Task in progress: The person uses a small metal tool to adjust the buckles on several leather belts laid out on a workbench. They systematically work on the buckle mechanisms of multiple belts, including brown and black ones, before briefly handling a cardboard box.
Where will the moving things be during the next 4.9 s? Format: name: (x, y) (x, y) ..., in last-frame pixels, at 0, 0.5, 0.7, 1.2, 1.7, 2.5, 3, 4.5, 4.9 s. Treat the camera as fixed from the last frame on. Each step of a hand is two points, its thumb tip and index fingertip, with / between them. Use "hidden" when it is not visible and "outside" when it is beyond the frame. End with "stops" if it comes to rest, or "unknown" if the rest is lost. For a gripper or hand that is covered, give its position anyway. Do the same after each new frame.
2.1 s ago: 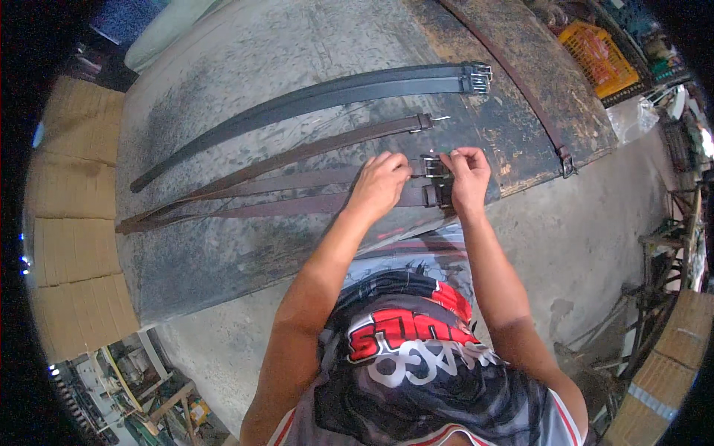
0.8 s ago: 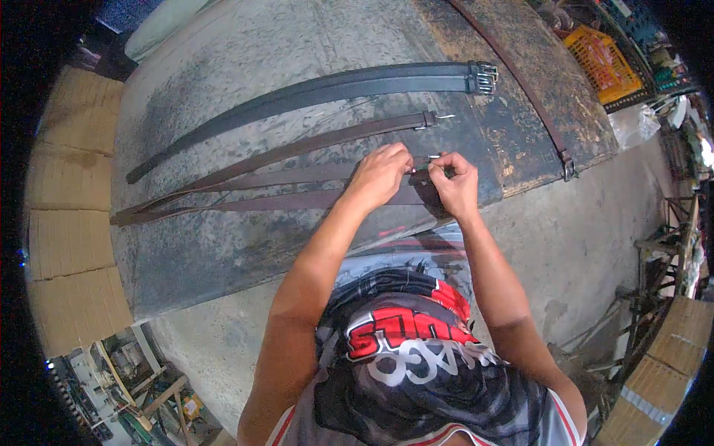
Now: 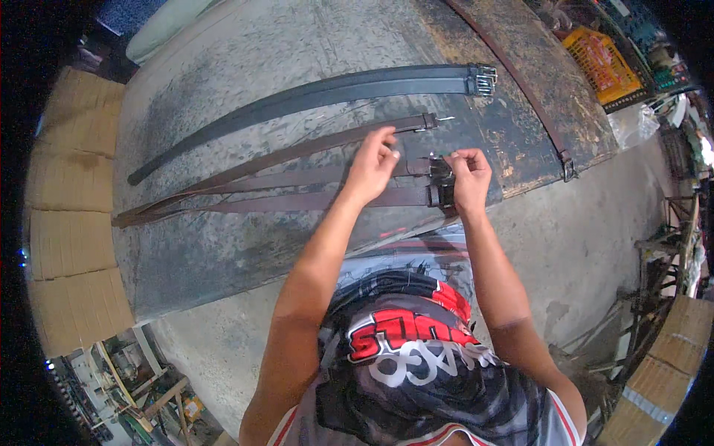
small thin tool with glowing tip: (442, 157) (441, 156) (444, 155) (443, 160) (434, 169) (444, 158) (456, 146) (584, 209) (522, 311)
left hand: (395, 152)/(395, 138) (393, 151)/(391, 147) (406, 159)/(401, 142) (419, 175)/(420, 171) (417, 172)/(416, 168) (404, 165)/(408, 153) (406, 171)/(406, 156) (413, 185)/(412, 172) (393, 140)/(391, 118)
right hand: (452, 153)/(455, 155) (452, 154)/(455, 154) (458, 151)/(459, 152) (451, 158)/(454, 160) (442, 165)/(444, 165) (456, 154)/(458, 156) (471, 149)/(472, 149) (575, 217)/(579, 213) (516, 311)/(514, 317)

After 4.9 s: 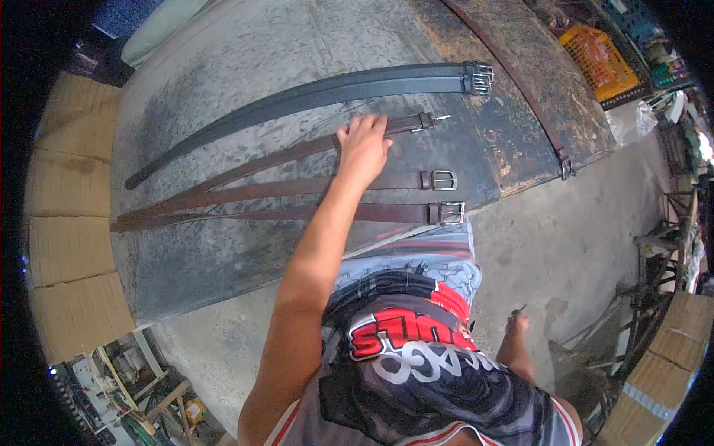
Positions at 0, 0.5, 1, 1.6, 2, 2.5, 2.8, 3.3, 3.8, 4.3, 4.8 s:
brown leather belt with square buckle: (288, 155) (279, 163) (276, 164) (280, 171) (284, 169) (289, 168) stops
small thin tool with glowing tip: (521, 309) (525, 290) (543, 259) (456, 123) (506, 117) (434, 140) (428, 144) (427, 144) (429, 141) (446, 126) (431, 154)
left hand: (389, 140)/(387, 118) (359, 157)/(359, 136) (392, 152)/(395, 131) (408, 167)/(425, 139) (401, 163)/(406, 143) (408, 141)/(406, 140) (408, 143)/(406, 141) (409, 141)/(406, 139) (399, 132)/(400, 126) (412, 160)/(409, 134) (392, 150)/(395, 132)
right hand: (515, 308)/(513, 315) (524, 294)/(528, 295) (537, 264)/(544, 263) (438, 127)/(432, 130) (491, 126)/(493, 126) (444, 141)/(443, 132) (439, 147)/(438, 141) (438, 148)/(437, 142) (440, 146)/(440, 140) (455, 135)/(455, 130) (436, 149)/(439, 149)

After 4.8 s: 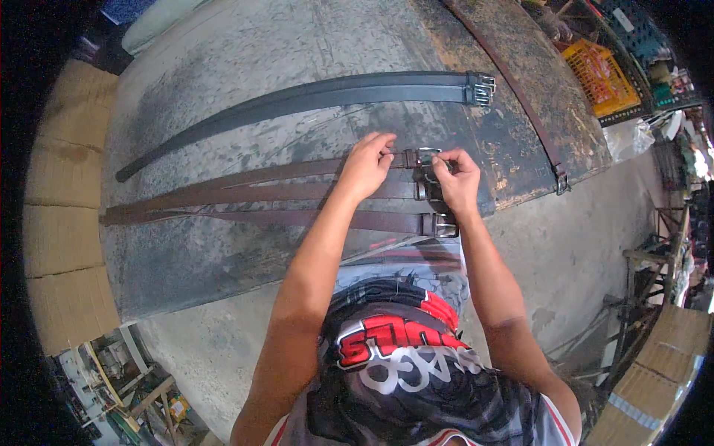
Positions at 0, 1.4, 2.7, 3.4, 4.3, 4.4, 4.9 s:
small thin tool with glowing tip: (428, 163) (425, 164) (443, 145) (537, 291) (415, 151) stops
left hand: (389, 157)/(393, 138) (389, 157)/(393, 139) (412, 185)/(415, 166) (405, 152)/(402, 150) (397, 155)/(395, 153) stops
right hand: (434, 158)/(437, 158) (431, 162)/(434, 161) (457, 146)/(458, 146) (535, 298)/(547, 291) (422, 149)/(426, 148) stops

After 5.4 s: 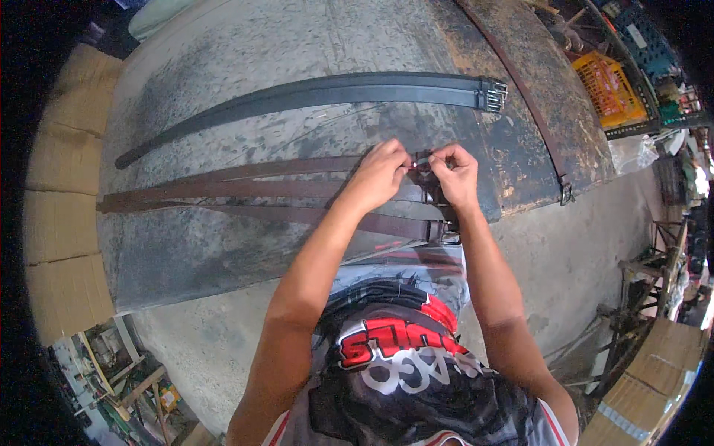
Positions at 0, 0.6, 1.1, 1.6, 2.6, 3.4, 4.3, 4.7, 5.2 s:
small thin tool with glowing tip: (423, 164) (421, 166) (440, 143) (521, 149) (556, 208) (424, 161) stops
left hand: (404, 172)/(404, 164) (405, 165)/(402, 161) (396, 176)/(412, 161) (401, 162)/(406, 152) (410, 157)/(409, 155) (407, 146)/(405, 143) (409, 146)/(405, 143) (405, 144)/(403, 140) (397, 146)/(403, 136)
right hand: (430, 158)/(433, 158) (427, 161)/(428, 160) (453, 142)/(455, 142) (516, 162)/(522, 158) (543, 220)/(551, 213) (430, 163)/(433, 160) stops

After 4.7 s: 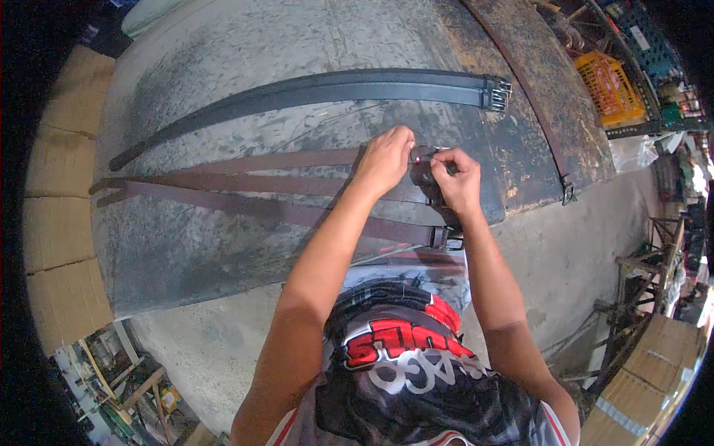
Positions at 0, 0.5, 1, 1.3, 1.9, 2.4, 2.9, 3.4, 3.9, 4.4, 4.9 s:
small thin tool with glowing tip: (426, 161) (424, 162) (428, 155) (423, 160) (440, 148) (577, 218) (540, 196) (483, 168) (431, 163) (433, 156) (426, 150)
left hand: (410, 143)/(408, 139) (401, 146)/(408, 135) (403, 153)/(407, 137) (404, 146)/(403, 132) (411, 153)/(407, 135) (411, 154)/(404, 133) (395, 150)/(403, 128) (408, 150)/(413, 135) (408, 153)/(413, 135) (407, 151)/(410, 126) (407, 152)/(408, 122)
right hand: (433, 162)/(436, 160) (431, 163)/(434, 161) (437, 158)/(440, 157) (432, 161)/(434, 159) (451, 151)/(451, 150) (567, 227)/(573, 225) (490, 346)/(495, 347) (496, 172)/(498, 168) (440, 163)/(443, 161) (441, 160)/(443, 157) (436, 154)/(437, 151)

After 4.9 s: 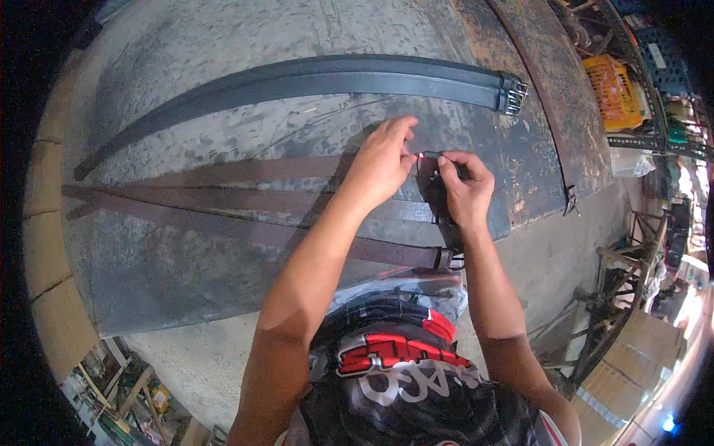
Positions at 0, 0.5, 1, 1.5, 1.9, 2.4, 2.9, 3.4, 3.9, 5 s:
brown leather belt with square buckle: (277, 167) (276, 168) (273, 167) (261, 173) (267, 171) (273, 169) (278, 169) stops
small thin tool with glowing tip: (431, 155) (442, 152) (453, 164) (437, 171) (437, 170) (529, 181) (553, 254) (436, 159) (433, 161) (445, 161)
left hand: (409, 157)/(413, 122) (408, 158)/(417, 131) (407, 174)/(410, 154) (414, 168)/(413, 152) unknown
right hand: (441, 161)/(443, 157) (457, 156)/(458, 153) (464, 170)/(467, 170) (445, 178)/(451, 176) (447, 176)/(452, 175) (529, 195)/(536, 193) (553, 265)/(561, 259) (446, 161)/(449, 161) (442, 162)/(446, 162) (454, 159)/(456, 162)

